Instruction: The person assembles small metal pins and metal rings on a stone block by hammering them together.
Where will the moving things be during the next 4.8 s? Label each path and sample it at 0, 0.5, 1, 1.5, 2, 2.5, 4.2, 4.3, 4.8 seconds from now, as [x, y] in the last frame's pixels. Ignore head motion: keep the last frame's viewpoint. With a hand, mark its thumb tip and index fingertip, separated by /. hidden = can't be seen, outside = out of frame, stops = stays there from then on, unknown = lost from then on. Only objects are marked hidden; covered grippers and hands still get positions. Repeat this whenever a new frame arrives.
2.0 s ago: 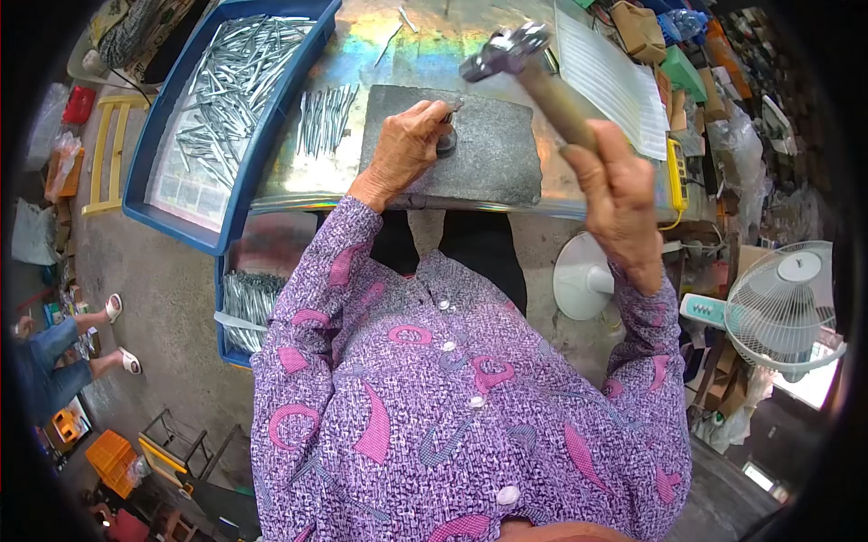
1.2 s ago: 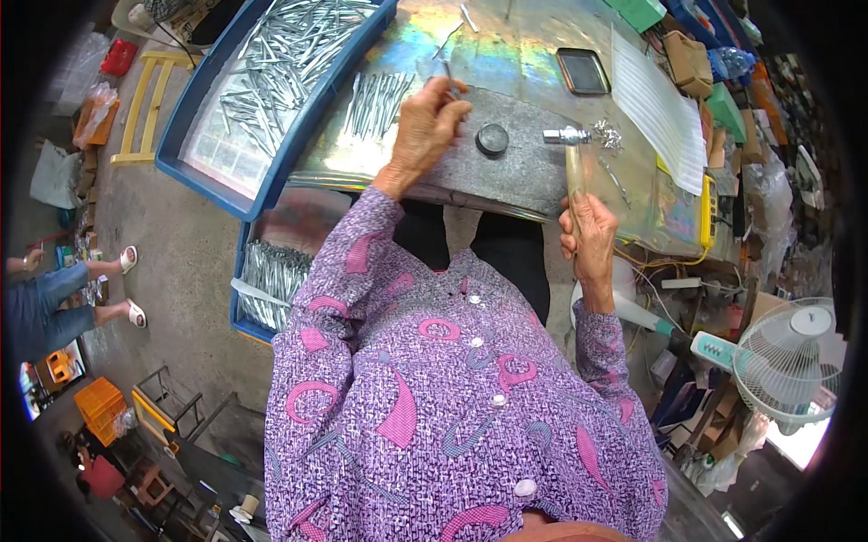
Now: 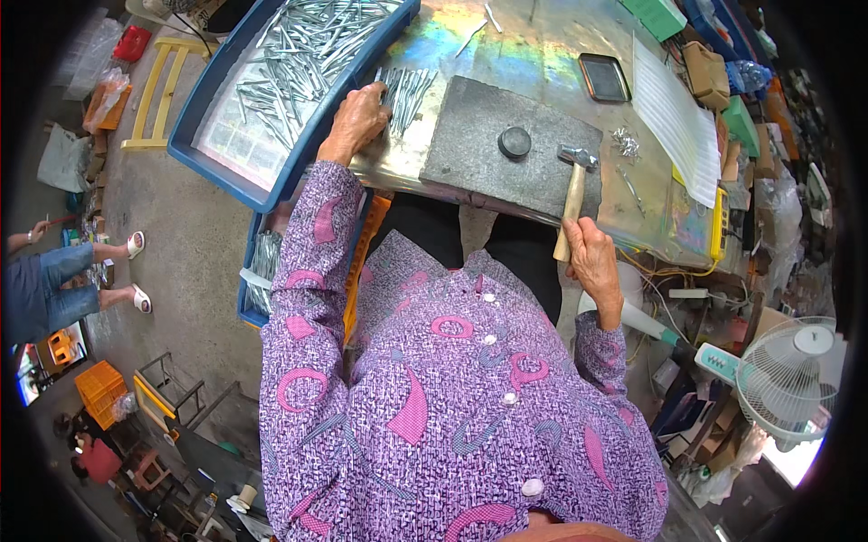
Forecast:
slim silver metal rod: hidden hidden hidden hidden [262, 68] [431, 150] [502, 142] [494, 132] [476, 127]
tiny metal pin: hidden hidden hidden hidden hidden hidden [550, 162] [542, 154] [520, 149]
left hand: [384, 109]/[382, 92] [290, 111]/[291, 102] [283, 143]/[269, 139] [268, 138]/[262, 137] [276, 85]/[283, 69] [426, 116]/[445, 110] [492, 136]/[492, 128] [491, 129]/[489, 120] [509, 142]/[510, 133]
right hand: [572, 218]/[576, 240] [583, 216]/[587, 218] [585, 219]/[585, 220] [610, 215]/[606, 216] [640, 178]/[634, 174] [628, 163]/[631, 160] [554, 163]/[555, 164] [551, 157]/[548, 161] [533, 150]/[527, 155]

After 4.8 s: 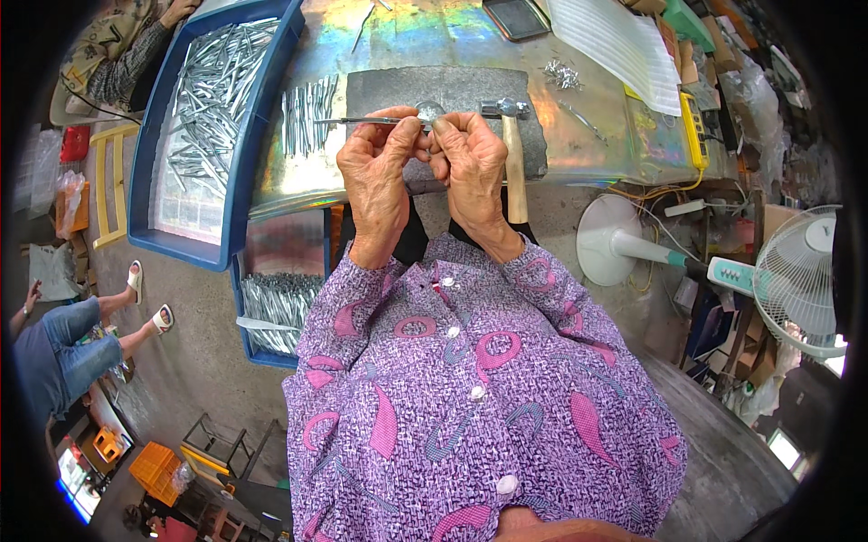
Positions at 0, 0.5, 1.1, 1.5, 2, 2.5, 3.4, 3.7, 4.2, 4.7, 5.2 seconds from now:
ball-peen hammer with wooden handle: [514, 153] [514, 153] [514, 153] [514, 153] [516, 153] [521, 85] [502, 81] [527, 123] [513, 155] stops
slim silver metal rod: [373, 121] [378, 98] [389, 85] [392, 82] [412, 89] [428, 90] [430, 85] [385, 77] [320, 98] [287, 107] hidden
left hand: [411, 123]/[412, 112] [409, 107]/[409, 100] [410, 97]/[412, 95] [413, 93]/[415, 92] [422, 99]/[424, 98] [428, 100]/[429, 99] [426, 101]/[426, 97] [412, 95]/[417, 90] [343, 104]/[343, 93] [299, 134]/[291, 112] [249, 142]/[247, 130]
right hand: [442, 120]/[439, 128] [443, 136]/[428, 119] [514, 153]/[505, 128] [517, 180]/[526, 184] [516, 173]/[514, 182] [538, 126]/[540, 109] [528, 126]/[545, 119] [538, 146]/[531, 163] [529, 167]/[509, 181] [519, 185]/[506, 198] [531, 178]/[524, 195]

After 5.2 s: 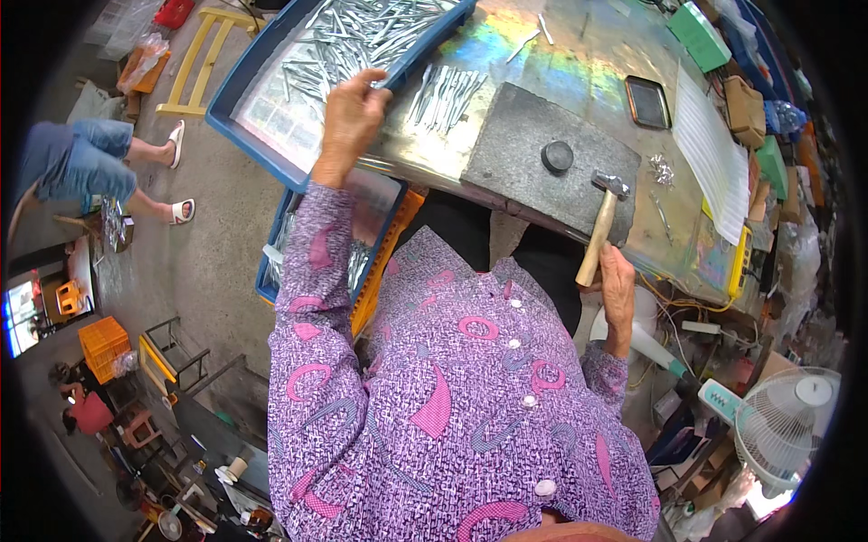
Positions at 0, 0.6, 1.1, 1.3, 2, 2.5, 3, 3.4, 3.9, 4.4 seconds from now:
slim silver metal rod: hidden hidden [283, 90] [304, 73] [548, 146] [554, 154] [549, 155] [548, 155] [547, 146] [528, 134]
tiny metal pin: hidden hidden hidden hidden hidden [588, 184] [585, 180] [586, 182] [582, 181] [560, 172]
left hand: [382, 91]/[385, 80] [315, 109]/[310, 102] [284, 95]/[286, 87] [299, 82]/[307, 68] [546, 144]/[552, 140] [548, 154]/[558, 150] [541, 157]/[553, 150] [543, 159]/[553, 152] [561, 163]/[561, 148] [552, 154]/[553, 149]
right hand: [608, 245]/[593, 256] [627, 253]/[615, 260] [673, 204]/[669, 204] [667, 189]/[667, 189] [663, 190]/[661, 190] [602, 189]/[595, 186] [597, 188]/[594, 183] [594, 188]/[592, 187] [590, 185]/[585, 188] [573, 181]/[564, 178]

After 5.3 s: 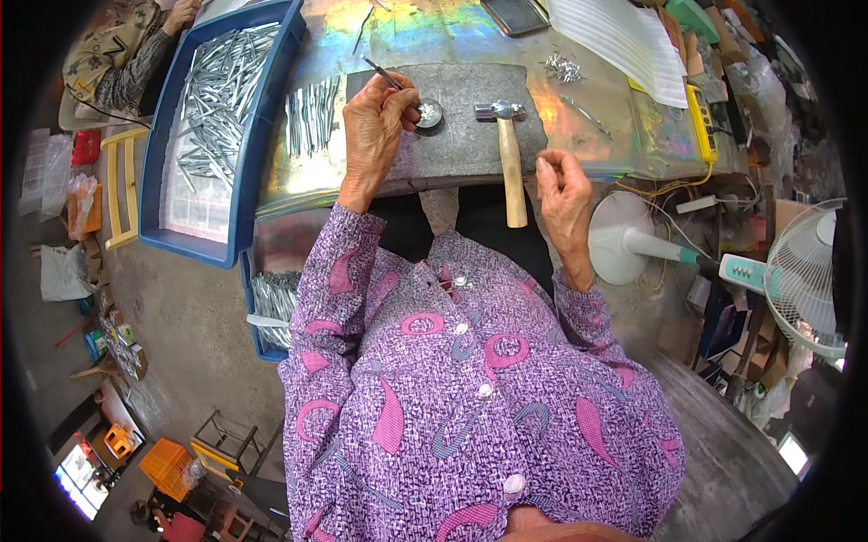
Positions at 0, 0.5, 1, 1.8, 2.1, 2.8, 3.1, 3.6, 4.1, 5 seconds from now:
ball-peen hammer with wooden handle: [510, 154] [515, 154] [505, 83] [511, 49] [526, 115] [517, 150] stops
slim silver metal rod: [392, 81] [410, 86] [424, 88] [426, 86] [400, 76] [340, 95] [295, 101] hidden hidden hidden
left hand: [411, 90]/[413, 88] [420, 94]/[422, 96] [422, 101]/[423, 99] [421, 101]/[424, 96] [417, 96]/[419, 92] [355, 91]/[364, 88] [326, 115]/[316, 106] [326, 122]/[318, 116] [218, 183]/[210, 182] [210, 189]/[206, 185]
right hand: [543, 160]/[539, 156] [519, 173]/[515, 187] [524, 131]/[532, 99] [529, 103]/[555, 87] [535, 136]/[541, 153] [528, 166]/[515, 185] [525, 173]/[512, 190] [521, 175]/[509, 190] [550, 158]/[536, 181] [580, 93]/[578, 91]

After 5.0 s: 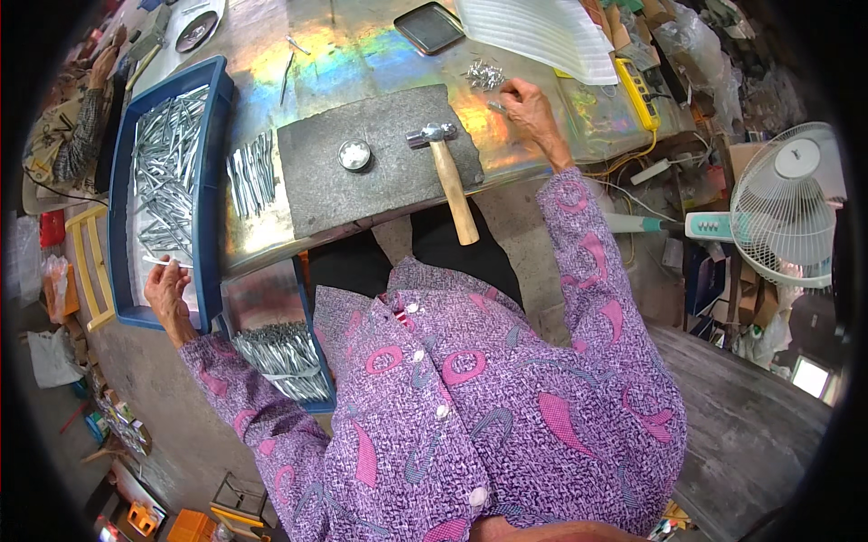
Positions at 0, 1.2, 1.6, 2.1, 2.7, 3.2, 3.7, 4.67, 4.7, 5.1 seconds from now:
slim silver metal rod: [167, 263] [328, 148] [324, 155] [327, 156] [321, 158] [312, 153] [309, 155] [305, 158] stops
left hand: [172, 261]/[169, 257] [325, 151]/[325, 139] [321, 159]/[321, 150] [320, 161]/[321, 152] [319, 163]/[318, 152] [331, 155]/[327, 144] [343, 160]/[345, 152] [331, 157]/[333, 153] stops
right hand: [506, 95]/[504, 93] [472, 82]/[467, 84] [379, 154]/[365, 150] [377, 158]/[362, 148] [377, 162]/[365, 154] [378, 166]/[376, 153] [371, 168]/[373, 153] [376, 183]/[372, 160] stops

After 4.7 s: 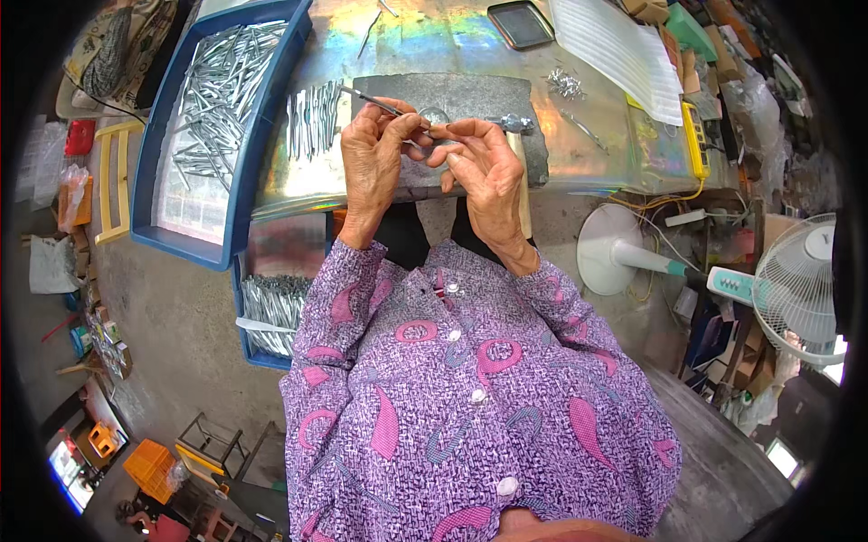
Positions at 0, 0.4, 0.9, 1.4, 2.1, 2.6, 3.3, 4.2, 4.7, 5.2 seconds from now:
ball-peen hammer with wooden handle: [522, 176] [522, 176] [522, 176] [522, 176] [523, 164] [499, 98] [503, 73] [514, 152] [506, 157] [505, 156]
slim silver metal rod: [385, 107] [381, 105] [387, 88] [396, 85] [424, 90] [432, 95] [432, 93] [363, 93] [288, 109] hidden
left hand: [413, 115]/[415, 112] [410, 112]/[409, 111] [414, 97]/[412, 99] [417, 96]/[417, 95] [430, 101]/[428, 100] [429, 115]/[426, 101] [425, 107]/[425, 100] [380, 93]/[383, 87] [308, 132]/[287, 111] [314, 124]/[309, 120]
right hand: [454, 151]/[454, 129] [452, 153]/[452, 129] [463, 174]/[461, 151] [532, 169]/[534, 151] [522, 181]/[523, 189] [530, 132]/[536, 109] [535, 125]/[556, 113] [529, 163]/[517, 182] [523, 182]/[518, 204] [520, 187]/[517, 207]

